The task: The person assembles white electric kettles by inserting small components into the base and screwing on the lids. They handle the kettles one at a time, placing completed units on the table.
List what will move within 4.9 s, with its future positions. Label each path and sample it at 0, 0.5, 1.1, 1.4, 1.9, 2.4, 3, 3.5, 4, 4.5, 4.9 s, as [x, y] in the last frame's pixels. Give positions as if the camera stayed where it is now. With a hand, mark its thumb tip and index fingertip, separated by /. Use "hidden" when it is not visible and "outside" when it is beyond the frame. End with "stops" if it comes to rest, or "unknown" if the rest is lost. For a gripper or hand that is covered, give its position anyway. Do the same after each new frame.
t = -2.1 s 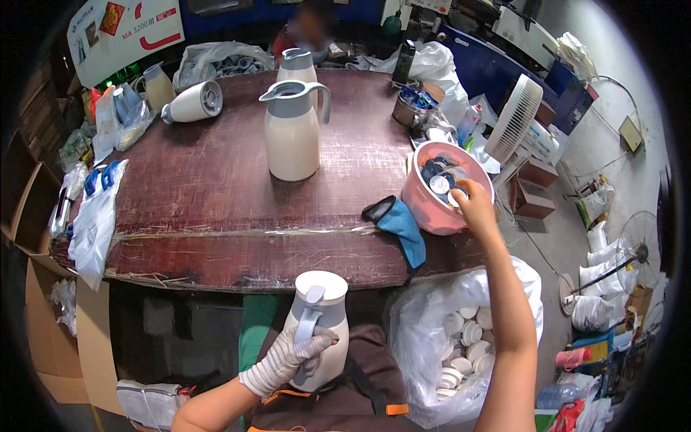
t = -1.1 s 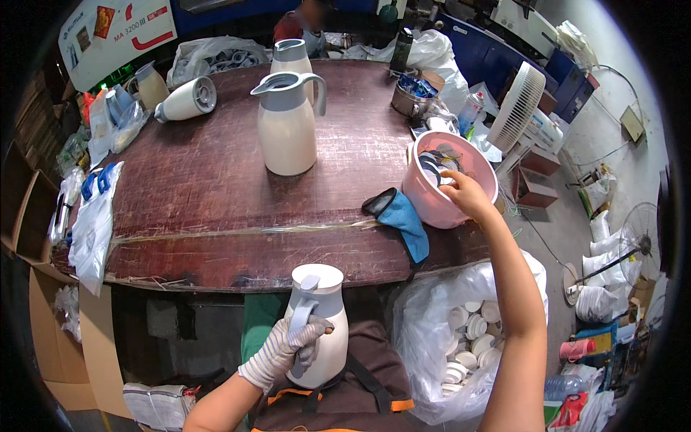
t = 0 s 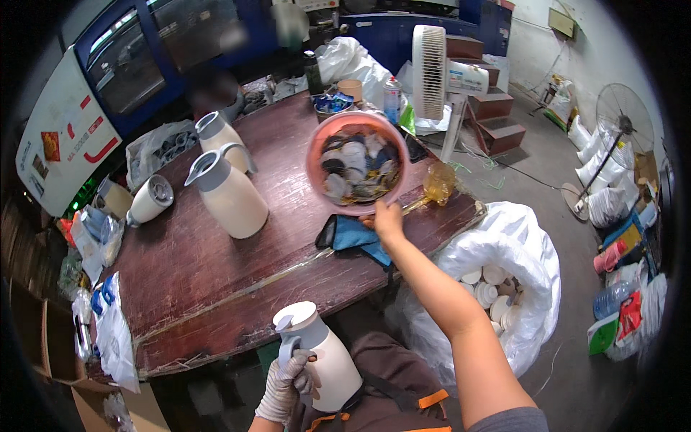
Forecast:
white kettle with grey handle: [321, 360] [319, 358] [316, 358] [315, 357] [311, 359] [314, 360] [309, 363] [305, 360] [313, 369] [301, 378] [164, 336]
pink plastic basin: [357, 164] [378, 163] [371, 154] [375, 162] stops
round blue and white tag: hidden hidden [343, 266] [343, 266] [342, 268] [312, 359] [261, 360] [280, 365] [343, 330] [333, 371] [117, 334]
left hand: [303, 355]/[314, 359] [304, 355]/[315, 359] [303, 356]/[317, 359] [305, 356]/[318, 358] [305, 357]/[318, 358] [296, 349]/[302, 340] [275, 359]/[269, 356] [299, 370]/[290, 357] [289, 366]/[283, 351] [271, 363]/[262, 353] [127, 344]/[118, 342]
right hand: [376, 200]/[372, 202] [395, 201]/[393, 202] [396, 172]/[392, 183] [399, 171]/[398, 187] [348, 275]/[354, 256] [326, 354]/[333, 353] [332, 332]/[327, 334] [315, 366]/[290, 349] [355, 320]/[355, 316] [352, 364]/[352, 364] [350, 359]/[347, 358]

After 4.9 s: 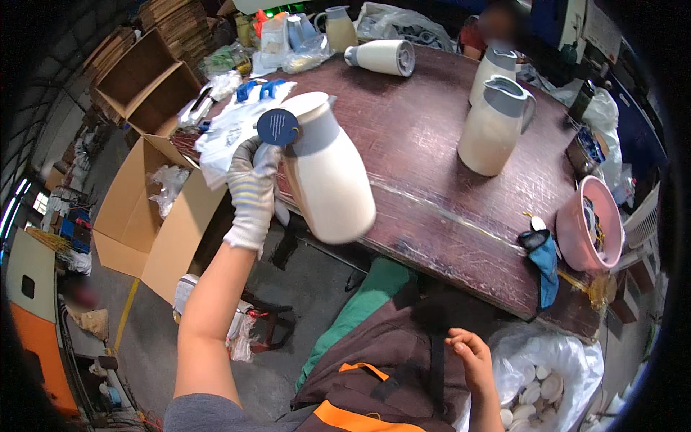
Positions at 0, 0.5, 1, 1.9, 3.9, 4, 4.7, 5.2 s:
white kettle with grey handle: [326, 173] [292, 100] stops
white kettle with grey handle: [492, 129] [492, 129] [504, 150] [435, 331] [443, 344] [443, 345] [431, 342] [450, 320]
round blue and white tag: [278, 127] [274, 93] stops
white kettle lid with grey lever: hidden hidden hidden hidden [503, 330] [504, 331] [497, 349] [504, 278]
left hand: [280, 146]/[266, 136] [335, 128]/[326, 99] [516, 135]/[513, 116] [434, 308]/[440, 288] [456, 340]/[466, 321] [455, 338]/[465, 318] [447, 386]/[457, 369] [470, 338]/[471, 337]
right hand: [457, 346]/[453, 342] [466, 354]/[462, 351] [464, 369]/[460, 366] [534, 385]/[546, 387] [490, 331]/[502, 304] [487, 333]/[501, 305] [469, 335]/[481, 307] [554, 252]/[564, 246]

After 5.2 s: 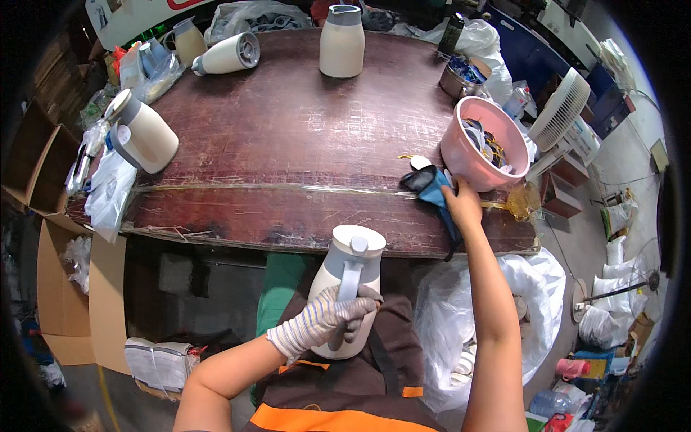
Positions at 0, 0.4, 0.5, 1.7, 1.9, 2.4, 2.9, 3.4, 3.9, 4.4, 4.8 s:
white kettle with grey handle: [345, 294] [342, 293] [341, 293] [332, 303] [328, 306] [215, 233] [151, 153] stops
white kettle with grey handle: [342, 43] [342, 43] [342, 43] [342, 43] [342, 43] [342, 43] [342, 43] [342, 43] [291, 91] [288, 214] [326, 310]
round blue and white tag: [455, 186] [461, 200] [395, 264] [418, 243] [397, 282] [178, 241] hidden hidden hidden hidden hidden
white kettle lid with grey lever: [358, 240] [349, 237] [348, 238] [333, 248] [331, 252] [175, 166] [123, 124] [118, 119] stops
left hand: [374, 305]/[377, 303] [331, 272]/[348, 284] [326, 276]/[337, 278] [341, 287]/[335, 276] [319, 284]/[316, 273] [184, 241]/[187, 231] [151, 174]/[136, 167] [325, 113]/[329, 94] [323, 70]/[310, 58] [297, 206]/[306, 187] [244, 252]/[336, 257]
right hand: [449, 183]/[459, 173] [460, 211]/[460, 217] [414, 260]/[410, 267] [409, 247]/[409, 248] [401, 282]/[398, 281] [373, 320]/[370, 315] [384, 318]/[382, 314] [378, 301]/[372, 304] [388, 299]/[379, 302] [472, 323]/[484, 319] [477, 326]/[483, 321]

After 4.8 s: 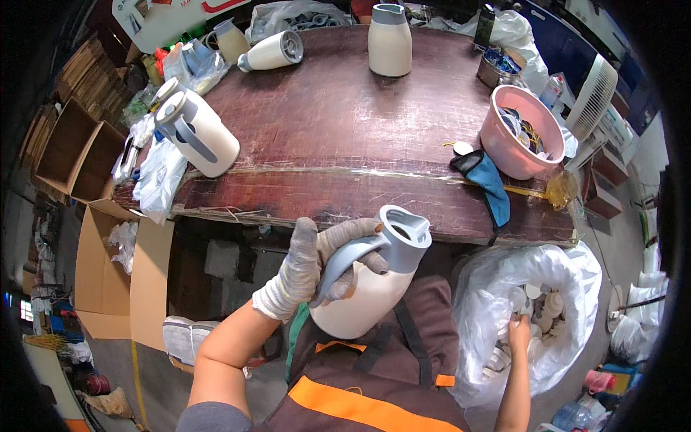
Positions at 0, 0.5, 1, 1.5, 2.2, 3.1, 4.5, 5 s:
white kettle with grey handle: [367, 281] [382, 288] [367, 305] [393, 276] [388, 272] [382, 289] [382, 273] [382, 272]
round blue and white tag: [462, 148] [462, 148] [462, 148] [462, 148] [462, 148] [462, 148] [396, 274] [406, 264]
white kettle lid with grey lever: [516, 321] [445, 289] [397, 334] [454, 278] [446, 272] [425, 256] [393, 213] [395, 214]
left hand: [294, 210]/[380, 227] [399, 325]/[413, 303] [394, 273]/[401, 247] [402, 267]/[405, 253] [416, 265]/[416, 251] [416, 339]/[419, 338] [376, 267]/[381, 262] [378, 275]/[382, 250]
right hand: [514, 321]/[520, 316] [465, 293]/[464, 264] [397, 365]/[371, 346] [430, 292]/[450, 252] [436, 273]/[439, 253] [416, 251]/[414, 234] [390, 279]/[394, 258] [397, 269]/[395, 269]

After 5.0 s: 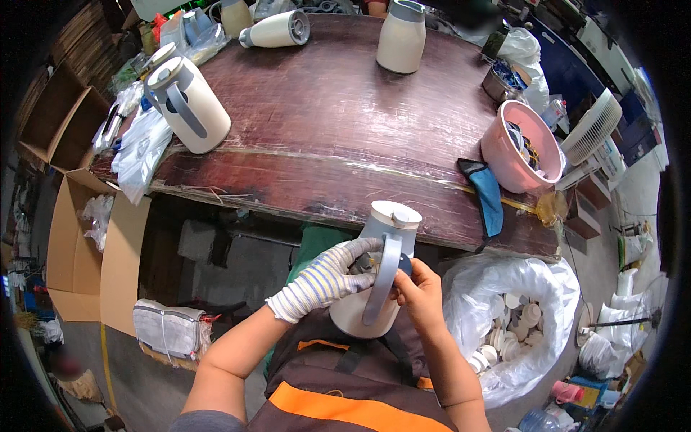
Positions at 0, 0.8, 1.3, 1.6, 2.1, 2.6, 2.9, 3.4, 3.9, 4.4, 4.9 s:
white kettle with grey handle: [376, 272] [378, 273] [376, 276] [376, 275] [374, 274] [374, 280] [374, 284] [375, 289] [278, 184] [180, 140] [162, 126]
round blue and white tag: [401, 266] [396, 274] [369, 228] [371, 214] [362, 214] [350, 233] [347, 238] [370, 295] [250, 223] [172, 136] hidden
white kettle lid with grey lever: [396, 214] [400, 215] [399, 215] [401, 215] [394, 216] [394, 223] [395, 232] [394, 240] [236, 116] [147, 107] [136, 95]
left hand: [374, 275]/[379, 249] [383, 295]/[402, 266] [373, 225]/[371, 217] [376, 212]/[370, 206] [365, 209]/[360, 204] [352, 230]/[349, 222] [352, 236]/[346, 215] [365, 317]/[369, 308] [265, 251]/[268, 224] [183, 151]/[178, 151] [198, 169]/[196, 171]
right hand: [393, 271]/[390, 270] [400, 279]/[391, 291] [411, 255]/[402, 262] [401, 234]/[410, 217] [379, 230]/[394, 211] [389, 243]/[396, 217] [386, 252]/[394, 222] [389, 271]/[394, 231] [420, 250]/[431, 208] [435, 227]/[438, 213] [425, 213]/[432, 203]

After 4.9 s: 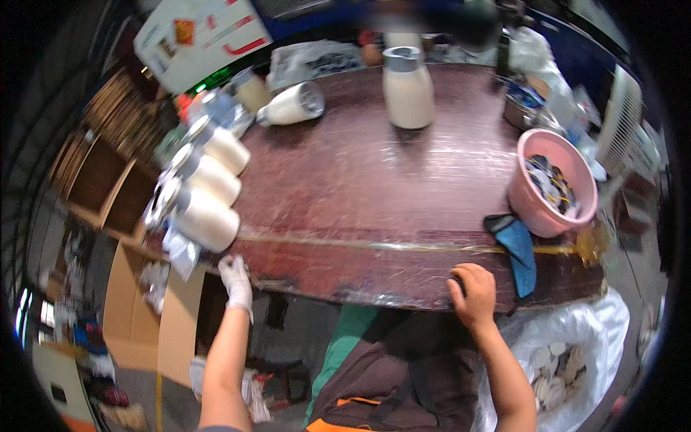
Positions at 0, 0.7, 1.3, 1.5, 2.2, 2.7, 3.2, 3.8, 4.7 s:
white kettle with grey handle: [408, 90] [433, 135] [465, 131] [470, 160] [389, 368] [393, 377] [389, 378] [411, 351] [394, 365]
white kettle lid with grey lever: hidden hidden hidden hidden [529, 382] [493, 366] [410, 401] [472, 348] [417, 377]
left hand: [242, 253]/[240, 254] [385, 132]/[376, 105] [480, 146]/[483, 138] [483, 163]/[485, 152] [388, 360]/[396, 345] [405, 381]/[417, 362] [412, 350]/[419, 334] [412, 375]/[419, 355] [397, 329]/[401, 316]
right hand: [453, 283]/[459, 273] [485, 276]/[488, 267] [472, 266]/[476, 261] [470, 279]/[476, 271] [523, 383]/[538, 370] [483, 389]/[510, 357] [397, 423]/[393, 397] [457, 353]/[482, 317] [387, 423]/[385, 384]

